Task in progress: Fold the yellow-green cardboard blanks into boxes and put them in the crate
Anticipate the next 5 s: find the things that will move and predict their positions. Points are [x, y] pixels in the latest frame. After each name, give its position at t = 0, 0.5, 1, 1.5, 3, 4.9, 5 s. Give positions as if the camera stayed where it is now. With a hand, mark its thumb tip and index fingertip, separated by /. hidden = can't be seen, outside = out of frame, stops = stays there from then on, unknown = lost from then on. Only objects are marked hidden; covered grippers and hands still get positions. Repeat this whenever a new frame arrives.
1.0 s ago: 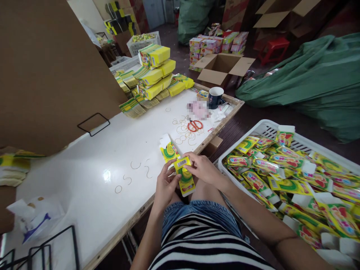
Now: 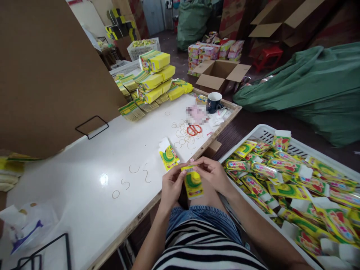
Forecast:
yellow-green cardboard box blank: [168, 155] [169, 155] [169, 166] [171, 170] [181, 177] hidden hidden
yellow-green cardboard box blank: hidden hidden hidden hidden [168, 154] [178, 170] [177, 170]
left hand: [185, 170]/[187, 165] [173, 170]/[175, 164] [159, 168]/[162, 164] [165, 167]/[169, 166] [180, 177]/[176, 163] [174, 171]/[177, 164] [175, 169]/[176, 164]
right hand: [196, 166]/[193, 166] [177, 159]/[179, 156] [174, 163]/[177, 161] [173, 170]/[176, 171] [183, 172]/[178, 161] [180, 170]/[179, 168] unknown

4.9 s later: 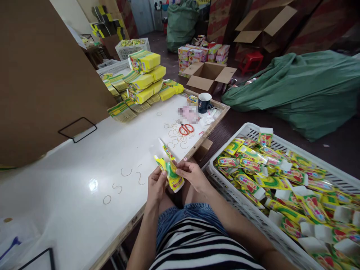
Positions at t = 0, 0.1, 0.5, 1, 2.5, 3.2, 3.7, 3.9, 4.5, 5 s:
yellow-green cardboard box blank: [171, 170] [170, 171] [177, 172] [182, 183] [225, 151] hidden hidden hidden hidden hidden
yellow-green cardboard box blank: hidden hidden hidden [161, 154] [161, 154] [162, 150] [165, 157] [166, 163] [165, 162] [171, 174]
left hand: [167, 172]/[170, 165] [168, 170]/[169, 165] [174, 174]/[162, 157] [177, 181]/[172, 166] [187, 169]/[181, 155] [169, 165]/[167, 157] [157, 162]/[159, 156] [160, 163]/[164, 159] [163, 162]/[163, 161] [170, 174]/[161, 160]

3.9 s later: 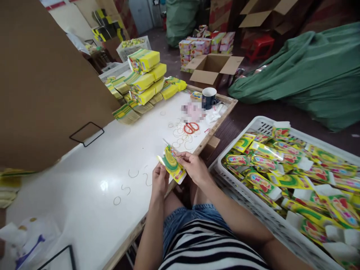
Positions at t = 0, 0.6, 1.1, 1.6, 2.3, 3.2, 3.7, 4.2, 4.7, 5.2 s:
white plastic crate: [294, 184] [294, 184] [294, 184] [294, 184] [294, 184] [294, 184] [294, 184] [317, 180] [328, 180] [328, 189]
yellow-green cardboard box blank: [172, 164] [171, 163] [178, 175] [181, 177] [178, 174] hidden hidden hidden hidden hidden
left hand: [165, 164]/[170, 160] [169, 163]/[169, 162] [176, 177]/[167, 161] [178, 177]/[172, 163] [178, 174]/[172, 161] [175, 165]/[170, 159] [221, 165]/[216, 153] [220, 156]/[222, 148] stops
right hand: [176, 158]/[176, 157] [174, 161]/[177, 163] [179, 167]/[174, 160] [181, 161]/[177, 160] [180, 167]/[176, 159] [262, 132]/[264, 130] outside outside outside outside

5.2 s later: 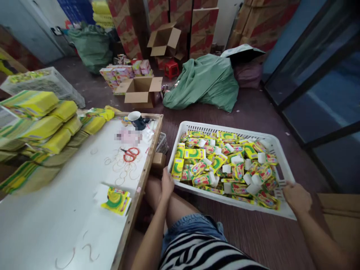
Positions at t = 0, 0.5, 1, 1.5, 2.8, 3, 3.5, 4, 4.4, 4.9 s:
white plastic crate: [229, 168] [198, 199] stops
yellow-green cardboard box blank: [115, 200] [115, 200] [119, 207] [123, 231] [145, 235] [140, 229] [142, 223] [173, 180] hidden hidden
yellow-green cardboard box blank: hidden hidden hidden hidden [96, 223] [96, 223] [96, 223] [96, 223] [112, 210] [110, 234]
left hand: [171, 173]/[170, 166] [133, 216]/[133, 206] [117, 229]/[114, 221] [90, 262]/[108, 230] [127, 251]/[113, 225] [127, 243]/[120, 226] [128, 238]/[119, 219] [130, 223]/[122, 211] [128, 223]/[131, 213] [102, 242]/[109, 222]
right hand: [287, 177]/[282, 183] [196, 155]/[193, 156] [123, 205]/[122, 205] unknown

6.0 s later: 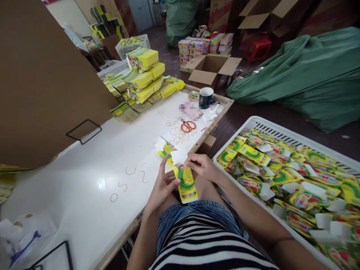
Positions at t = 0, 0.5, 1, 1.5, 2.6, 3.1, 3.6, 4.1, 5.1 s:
yellow-green cardboard box blank: [186, 182] [185, 177] [185, 174] hidden hidden hidden hidden hidden hidden
yellow-green cardboard box blank: [166, 151] [166, 151] [166, 151] [166, 151] [179, 161] [187, 180] [186, 174] [185, 171] hidden
left hand: [182, 179]/[171, 157] [184, 175]/[180, 161] [184, 173]/[178, 160] [175, 166]/[175, 159] [174, 162]/[172, 158] [182, 176]/[174, 161] [184, 173]/[178, 160] [184, 172]/[177, 159] [180, 160]/[178, 153]
right hand: [184, 163]/[186, 169] [186, 169]/[181, 161] [185, 168]/[181, 159] [204, 143]/[205, 138] unknown

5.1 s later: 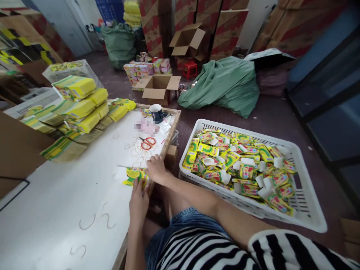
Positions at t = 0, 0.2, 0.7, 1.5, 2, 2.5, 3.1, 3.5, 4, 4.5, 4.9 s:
yellow-green cardboard box blank: [136, 176] [133, 176] [128, 184] [140, 199] [151, 207] [152, 203] [151, 202] [165, 193] [192, 184] hidden hidden
left hand: [147, 185]/[145, 178] [148, 185]/[145, 177] [124, 190]/[129, 180] [136, 202]/[121, 190] [147, 207]/[134, 190] [150, 203]/[144, 189] [148, 202]/[141, 188] [163, 192]/[157, 179] [175, 189]/[167, 173] [141, 197]/[141, 190] [137, 198]/[134, 192]
right hand: [144, 169]/[147, 166] [140, 170]/[141, 168] [134, 182]/[139, 180] [142, 195]/[137, 180] [147, 186]/[143, 182] [153, 194]/[147, 187] [151, 193]/[147, 185] [162, 180]/[159, 178] [188, 170]/[183, 171] [142, 179]/[142, 173] [141, 178]/[141, 176]

